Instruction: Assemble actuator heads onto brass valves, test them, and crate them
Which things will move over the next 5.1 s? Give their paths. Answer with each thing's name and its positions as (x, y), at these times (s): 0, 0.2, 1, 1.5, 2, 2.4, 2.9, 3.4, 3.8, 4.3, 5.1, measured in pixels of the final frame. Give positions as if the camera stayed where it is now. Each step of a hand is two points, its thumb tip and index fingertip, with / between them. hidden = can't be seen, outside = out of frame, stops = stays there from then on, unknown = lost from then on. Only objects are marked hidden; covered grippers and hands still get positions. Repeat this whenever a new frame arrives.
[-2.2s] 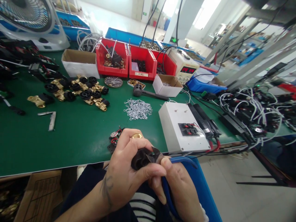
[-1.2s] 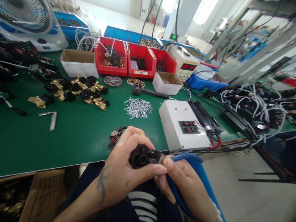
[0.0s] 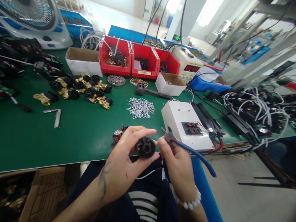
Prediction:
brass valve with black collar: (146, 147) (143, 147) (130, 138) (137, 144) (155, 149) (157, 152) (145, 156) (149, 147) (150, 149) (131, 136) (132, 136)
blue-handled cutting pliers: (179, 146) (159, 140) (147, 135) stops
black actuator head with white cable: (119, 135) (119, 135) (119, 135) (119, 135) (130, 133) (123, 120) (136, 126) (145, 130) (146, 128) (128, 126) (128, 126)
left hand: (156, 152)/(157, 133) (156, 154)/(153, 136) (141, 135)/(131, 131) (148, 152)/(141, 133) (132, 136)/(126, 124) (120, 119)/(125, 110) (128, 131)/(132, 108) (146, 144)/(143, 111) (150, 153)/(140, 121) (132, 139)/(122, 123) (132, 140)/(124, 123)
right hand: (158, 138)/(155, 145) (146, 138)/(146, 145) (127, 162)/(125, 167) (138, 152)/(139, 128) (156, 157)/(155, 137) (167, 157)/(157, 140) (152, 156)/(145, 142) (153, 149)/(149, 136) (167, 139)/(159, 132) (147, 115)/(146, 113) (150, 107)/(148, 107)

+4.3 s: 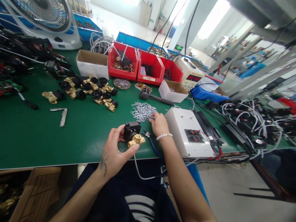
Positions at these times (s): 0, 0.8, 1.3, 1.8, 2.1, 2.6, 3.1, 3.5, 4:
brass valve with black collar: (136, 140) (137, 140) (146, 151) (148, 157) (145, 155) (139, 147) (140, 149) (140, 149) (141, 152)
blue-handled cutting pliers: (152, 141) (152, 141) hidden hidden hidden (154, 140) (180, 132) (227, 116) (153, 147)
black actuator head with white cable: (132, 129) (133, 129) (140, 136) (143, 141) (140, 140) (136, 134) (137, 135) (137, 135) (140, 136)
small metal retaining clip: hidden (153, 117) (146, 142) (145, 144) (141, 146) (138, 136) (140, 138) (139, 140) hidden
left hand: (136, 143)/(128, 126) (137, 144)/(129, 126) (146, 154)/(137, 127) (148, 158)/(140, 130) (144, 157)/(139, 130) (139, 151)/(133, 127) (140, 153)/(136, 129) (140, 153)/(137, 129) (141, 155)/(137, 130)
right hand: (150, 120)/(149, 118) (154, 112)/(152, 112) (152, 136)/(150, 137) (152, 139)/(146, 141) (147, 140)/(143, 143) (153, 161)/(155, 135) unknown

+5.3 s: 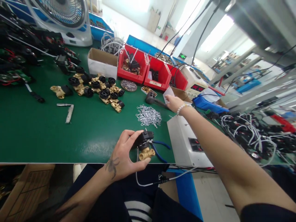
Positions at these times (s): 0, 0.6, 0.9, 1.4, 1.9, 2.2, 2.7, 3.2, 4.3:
black actuator head with white cable: (145, 138) (144, 137) (143, 139) (145, 138) (145, 139) (145, 139) (142, 140) (145, 139) (145, 145)
dark rubber mallet: (156, 102) (190, 89) (167, 145) (225, 126) (206, 135) (241, 124) (168, 147) (224, 128) (161, 137)
left hand: (146, 156)/(143, 131) (146, 156)/(143, 131) (146, 157)/(144, 132) (147, 157)/(144, 133) (147, 158)/(145, 134) (147, 158)/(146, 134) (147, 158)/(145, 134) (148, 158)/(146, 134) (149, 159)/(147, 137)
right hand: (166, 104)/(165, 99) (187, 103)/(181, 116) (185, 157)/(191, 174) (208, 143)/(204, 164) (207, 147)/(201, 165) (215, 143)/(205, 161) (181, 154)/(193, 172) (194, 148)/(197, 167) (160, 147)/(159, 145)

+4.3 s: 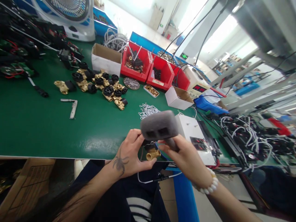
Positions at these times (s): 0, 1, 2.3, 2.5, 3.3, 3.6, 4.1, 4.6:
black actuator head with white cable: (148, 142) (150, 135) (150, 136) (149, 136) (150, 135) (149, 135) (148, 135) (144, 141)
dark rubber mallet: (165, 134) (195, 143) (207, 141) (170, 149) (192, 142) (183, 144) (169, 137) (159, 139)
left hand: (152, 156)/(151, 134) (151, 151)/(148, 137) (151, 153)/(148, 145) (151, 151)/(148, 145) (151, 151)/(148, 144) stops
right hand: (163, 144)/(162, 142) (172, 145)/(169, 145) (202, 149)/(197, 169) (182, 158)/(189, 175) (190, 151)/(193, 171) (184, 150)/(191, 169) (160, 155)/(159, 142) (152, 156)/(159, 153)

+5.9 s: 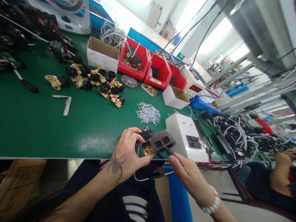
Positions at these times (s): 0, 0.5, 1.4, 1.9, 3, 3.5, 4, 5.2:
blue-handled cutting pliers: (160, 155) (160, 155) (160, 155) (160, 155) (160, 155) (160, 155) (160, 155) (188, 133)
black actuator head with white cable: (146, 134) (147, 135) (141, 140) (147, 135) (145, 135) (146, 133) (146, 134) (145, 136)
dark rubber mallet: (167, 148) (190, 143) (156, 138) (201, 141) (180, 144) (163, 96) (154, 100) (154, 100)
right hand: (176, 155)/(181, 171) (185, 149)/(186, 167) (151, 157)/(152, 150) (193, 149)/(178, 149) (176, 151)/(181, 166) (168, 104)/(167, 102) (153, 116)/(150, 106) (180, 143)/(176, 144)

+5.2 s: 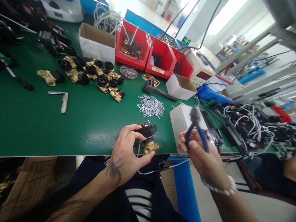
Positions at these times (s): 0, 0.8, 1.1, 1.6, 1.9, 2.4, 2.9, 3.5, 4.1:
blue-handled cutting pliers: (196, 125) (217, 136) (204, 137) (164, 143) (164, 141) (154, 151) (199, 139) (199, 137) (162, 142)
right hand: (186, 137)/(181, 137) (186, 138)/(185, 135) (184, 137)/(182, 133) (176, 142)/(170, 141) (176, 140)/(172, 138) (153, 147)/(146, 136) (179, 139)/(175, 135) (180, 138)/(177, 135) (174, 144)/(167, 142)

